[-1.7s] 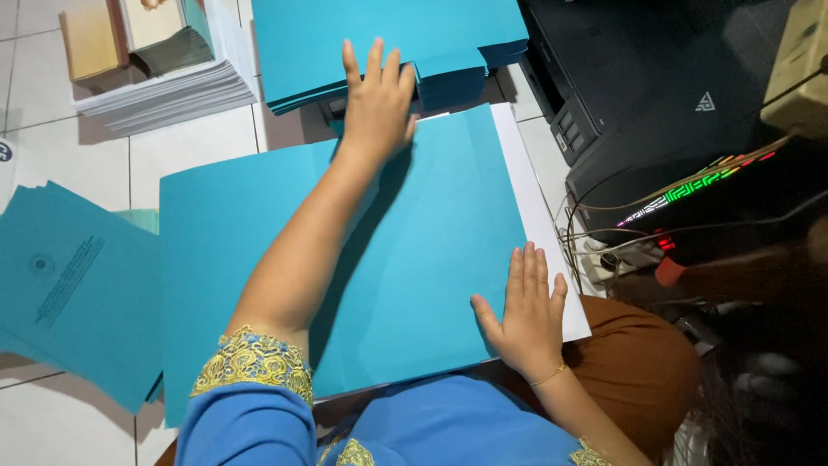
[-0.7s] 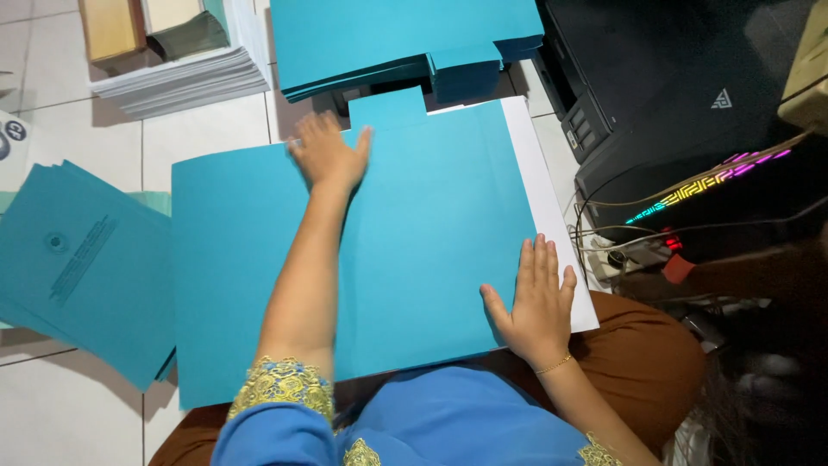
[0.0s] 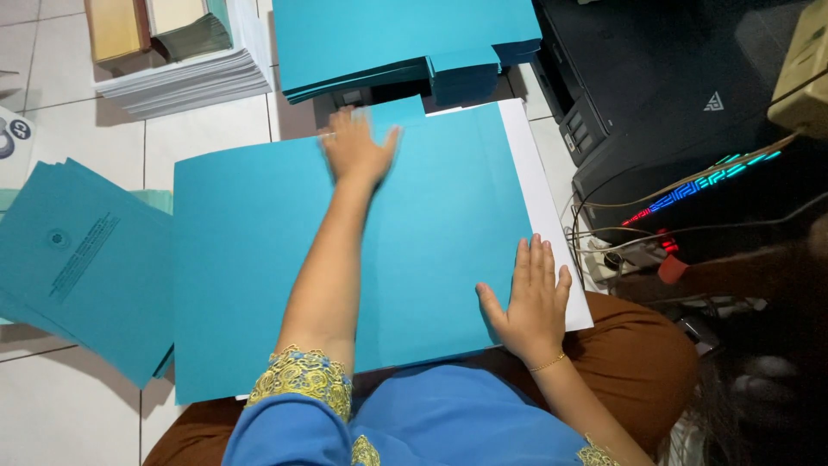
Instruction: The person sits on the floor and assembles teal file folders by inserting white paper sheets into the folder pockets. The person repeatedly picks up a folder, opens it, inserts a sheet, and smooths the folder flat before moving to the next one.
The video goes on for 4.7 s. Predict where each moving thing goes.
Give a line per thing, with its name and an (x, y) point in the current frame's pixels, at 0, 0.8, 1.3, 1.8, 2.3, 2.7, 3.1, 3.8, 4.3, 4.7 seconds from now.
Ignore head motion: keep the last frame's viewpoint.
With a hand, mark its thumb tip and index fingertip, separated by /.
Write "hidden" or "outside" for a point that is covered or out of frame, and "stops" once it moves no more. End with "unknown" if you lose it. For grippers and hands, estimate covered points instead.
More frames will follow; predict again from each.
left hand: (395, 131)/(361, 116) (390, 152)/(358, 125) (413, 320)/(370, 272) (415, 325)/(372, 273) (413, 323)/(372, 274) (404, 310)/(372, 271) stops
right hand: (479, 286)/(521, 243) (481, 285)/(523, 243) (480, 284)/(521, 243) (443, 135)/(480, 109) (481, 279)/(518, 240) (418, 338)/(416, 295) (464, 213)/(497, 180) (461, 309)/(491, 267) (473, 264)/(499, 226) (443, 156)/(459, 121)

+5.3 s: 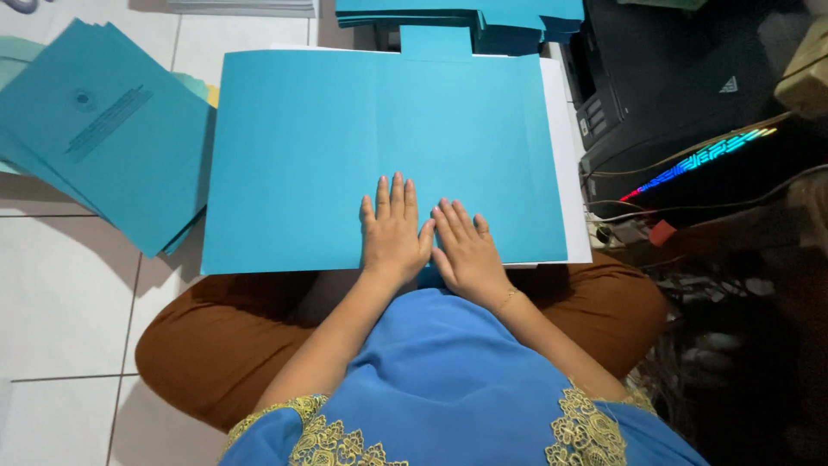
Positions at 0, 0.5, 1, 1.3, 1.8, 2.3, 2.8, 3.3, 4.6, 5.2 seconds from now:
teal file folder with flaps: (384, 159) (380, 160) (385, 160) (381, 157) (386, 163) (384, 157) (382, 157) (383, 162) (398, 150) (398, 150)
left hand: (433, 223)/(410, 183) (422, 128)/(391, 94) (410, 185)/(374, 150) (493, 245)/(478, 198) (427, 119)/(394, 82) (414, 214)/(369, 178) (458, 244)/(450, 199) (419, 88)/(386, 55) (165, 184)/(147, 185) (153, 220)/(122, 236)
right hand: (434, 250)/(439, 210) (506, 210)/(533, 178) (508, 209)/(535, 180) (507, 210)/(535, 181) (509, 214)/(537, 182) (509, 212)/(535, 183) (508, 213)/(536, 184) (511, 214)/(538, 181) (387, 170)/(389, 121) (183, 146)/(187, 118)

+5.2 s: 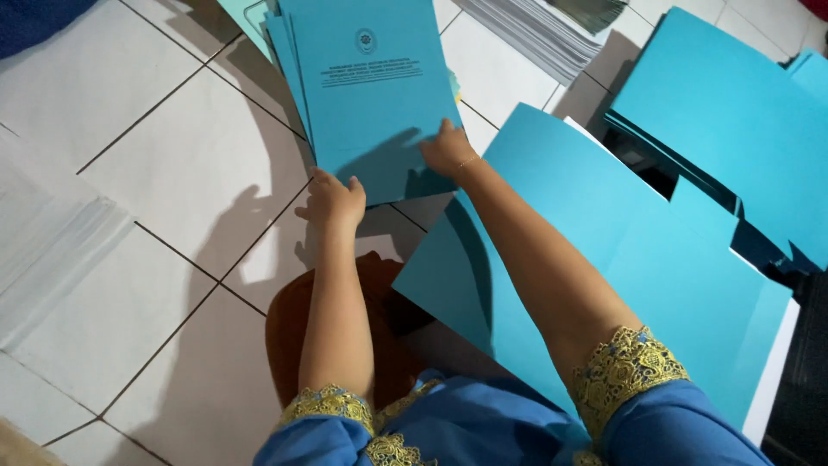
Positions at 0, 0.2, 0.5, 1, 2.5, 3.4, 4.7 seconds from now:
teal file folder with printed cover: (373, 91) (376, 94) (356, 73) (580, 120) (736, 383) (672, 329) (628, 295)
left hand: (352, 181)/(314, 173) (337, 181)/(307, 176) (295, 161)/(286, 143) (394, 193)/(368, 159) (585, 390)/(589, 358) (615, 398)/(590, 391) (658, 251)/(652, 204)
right hand: (422, 141)/(439, 118) (436, 149)/(452, 133) (438, 118)/(436, 93) (644, 265)/(669, 215) outside/(742, 446) outside/(739, 459) (685, 451)/(728, 438)

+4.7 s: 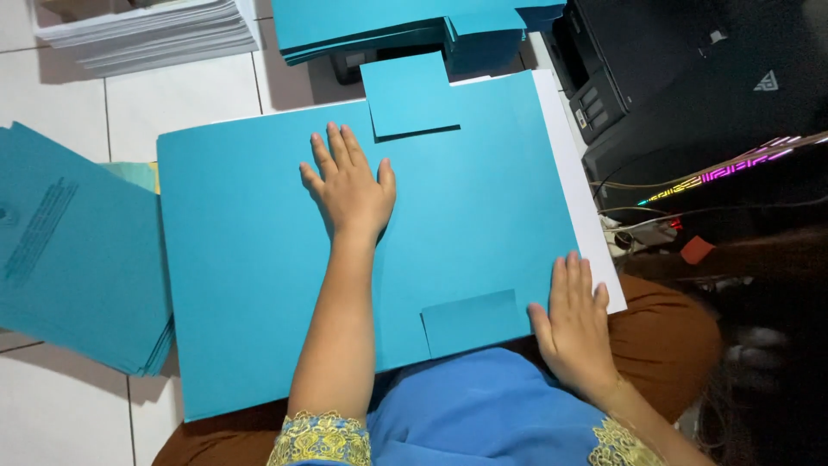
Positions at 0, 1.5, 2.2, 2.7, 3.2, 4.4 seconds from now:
teal file folder with printed cover: (369, 239) (371, 237) (378, 236) stops
left hand: (383, 160)/(341, 128) (386, 164)/(353, 134) (408, 279)/(394, 230) (424, 250)/(400, 205) (370, 140)/(343, 104) (417, 283)/(378, 243)
right hand: (532, 296)/(557, 250) (507, 227)/(538, 188) (520, 270)/(547, 231) (523, 270)/(549, 230) (525, 270)/(552, 229) (512, 274)/(547, 229)

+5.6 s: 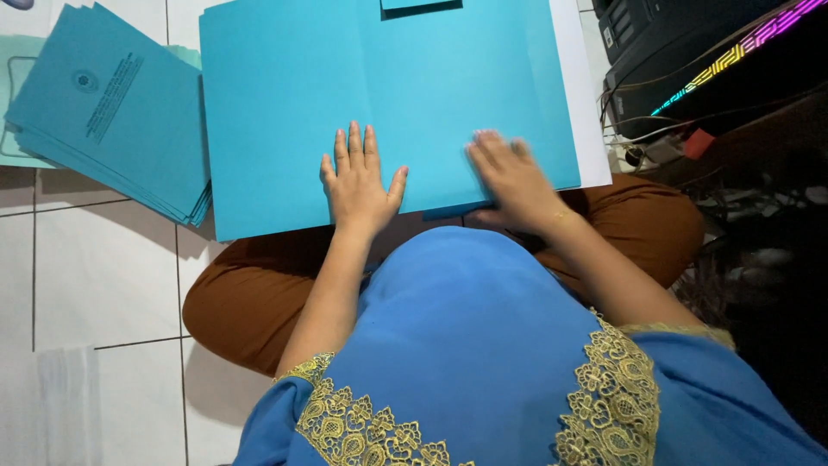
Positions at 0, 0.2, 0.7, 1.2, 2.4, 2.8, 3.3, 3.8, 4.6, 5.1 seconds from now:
left hand: (405, 170)/(369, 130) (395, 169)/(367, 129) (394, 169)/(368, 130) (396, 170)/(368, 131) outside outside outside outside (455, 7)/outside (424, 156)/(388, 116)
right hand: (469, 219)/(462, 147) (422, 225)/(392, 155) (475, 218)/(498, 139) (496, 157)/(534, 115) (514, 156)/(555, 106) stops

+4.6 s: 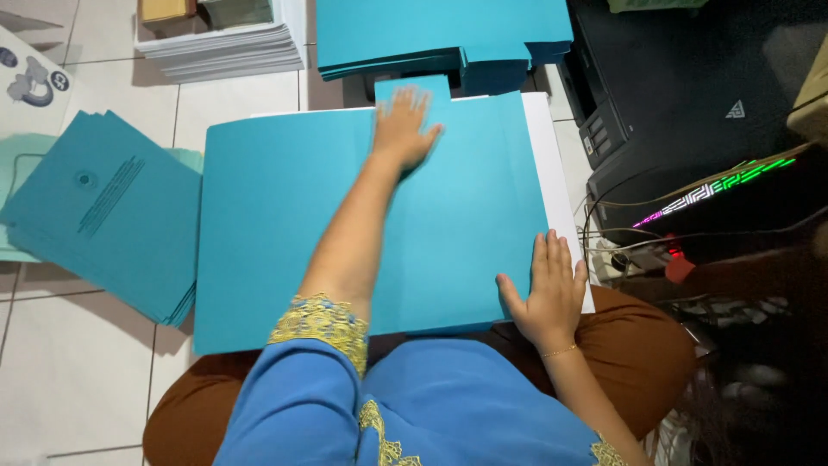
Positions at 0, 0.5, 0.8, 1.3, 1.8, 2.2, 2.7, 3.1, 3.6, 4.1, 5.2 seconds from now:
left hand: (443, 129)/(427, 96) (410, 273)/(375, 234) (440, 287)/(432, 246) (401, 280)/(371, 240) (398, 279)/(368, 240) (452, 303)/(445, 260) (403, 198)/(371, 167) (400, 157)/(367, 128) (444, 292)/(431, 249) (413, 289)/(380, 245) (416, 243)/(392, 203)
right hand: (498, 276)/(537, 236) (501, 274)/(537, 236) (448, 293)/(451, 255) (470, 170)/(508, 143) (482, 216)/(514, 181) (458, 295)/(465, 256) (508, 277)/(530, 240) (506, 275)/(528, 240) (455, 295)/(464, 255) (480, 145)/(512, 119) (503, 285)/(523, 248)

